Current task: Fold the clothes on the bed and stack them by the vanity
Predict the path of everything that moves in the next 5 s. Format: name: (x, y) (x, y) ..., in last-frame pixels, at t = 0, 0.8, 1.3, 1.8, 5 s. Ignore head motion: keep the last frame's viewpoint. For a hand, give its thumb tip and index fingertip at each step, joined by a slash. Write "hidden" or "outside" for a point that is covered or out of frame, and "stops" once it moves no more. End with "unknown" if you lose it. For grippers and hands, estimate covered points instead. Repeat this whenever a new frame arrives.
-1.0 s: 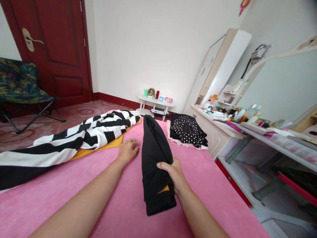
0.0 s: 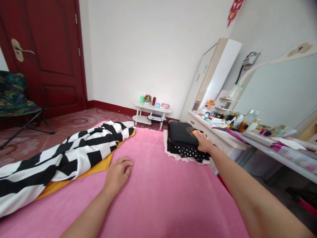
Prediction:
black garment with gold print: (183, 134) (184, 135) (185, 136) (186, 136) (193, 142)
right hand: (201, 144)/(195, 132) (185, 131)/(184, 131) unknown

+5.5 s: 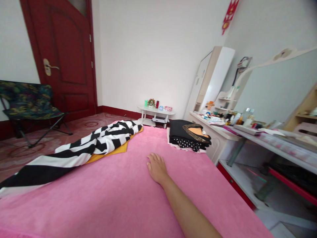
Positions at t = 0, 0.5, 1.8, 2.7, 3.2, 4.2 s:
black and white striped sweater: (87, 148) (87, 148) hidden (138, 189) (131, 191) (146, 190)
right hand: (149, 163)/(148, 156) (149, 162)/(148, 155) (160, 154)/(158, 151) (164, 147)/(164, 144) (142, 164)/(143, 158) (161, 147)/(161, 141)

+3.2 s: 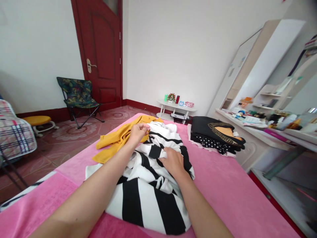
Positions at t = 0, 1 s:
black and white striped sweater: (151, 178) (166, 181)
left hand: (147, 128)/(149, 127) (166, 161)/(168, 157)
right hand: (163, 156)/(164, 151) (186, 142)/(185, 137)

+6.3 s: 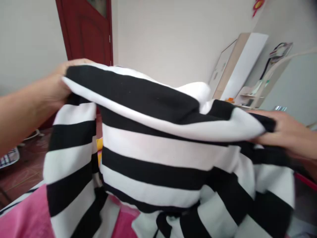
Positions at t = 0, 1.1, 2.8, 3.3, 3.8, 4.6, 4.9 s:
black and white striped sweater: (158, 152) (152, 158) (154, 157) (157, 165) (155, 175) (154, 168) (153, 163)
left hand: (107, 77)/(109, 74) (118, 197)/(137, 174) (115, 169)/(127, 166) unknown
right hand: (236, 133)/(232, 120) (226, 148)/(227, 144) (197, 182)/(195, 185) (232, 216)/(227, 214) (202, 229)/(190, 213) (179, 140)/(178, 138) (179, 141)/(183, 134)

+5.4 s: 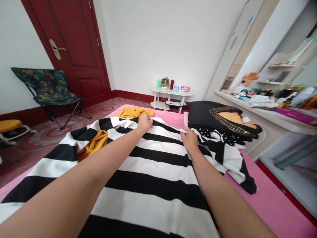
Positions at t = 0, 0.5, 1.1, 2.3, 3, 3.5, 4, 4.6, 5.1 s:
black and white striped sweater: (151, 172) (155, 174) (152, 204) (157, 207) (137, 213) (139, 199) (136, 217) (137, 220) outside
left hand: (150, 121)/(151, 120) (162, 133)/(158, 126) (145, 152)/(142, 141) unknown
right hand: (183, 132)/(182, 130) (172, 134)/(174, 129) (190, 159)/(186, 149) (193, 163)/(194, 152) (163, 155)/(167, 145) (164, 155)/(167, 145) (164, 156)/(161, 152) (148, 171)/(143, 157) (160, 136)/(158, 136)

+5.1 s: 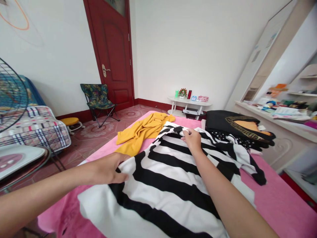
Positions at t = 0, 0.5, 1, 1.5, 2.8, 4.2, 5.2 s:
black and white striped sweater: (171, 177) (190, 175) (187, 172) (190, 160) (192, 170) (192, 187) (189, 161)
left hand: (128, 179)/(133, 177) (175, 220)/(175, 217) (185, 154)/(177, 153) (177, 154)/(176, 154) (181, 156)/(180, 155) (171, 202)/(186, 197) (176, 162)/(180, 154)
right hand: (185, 131)/(182, 133) (202, 134)/(201, 130) (209, 136)/(207, 133) (181, 125)/(182, 125) (194, 131)/(198, 133) (195, 172)/(191, 162) (174, 127)/(177, 124)

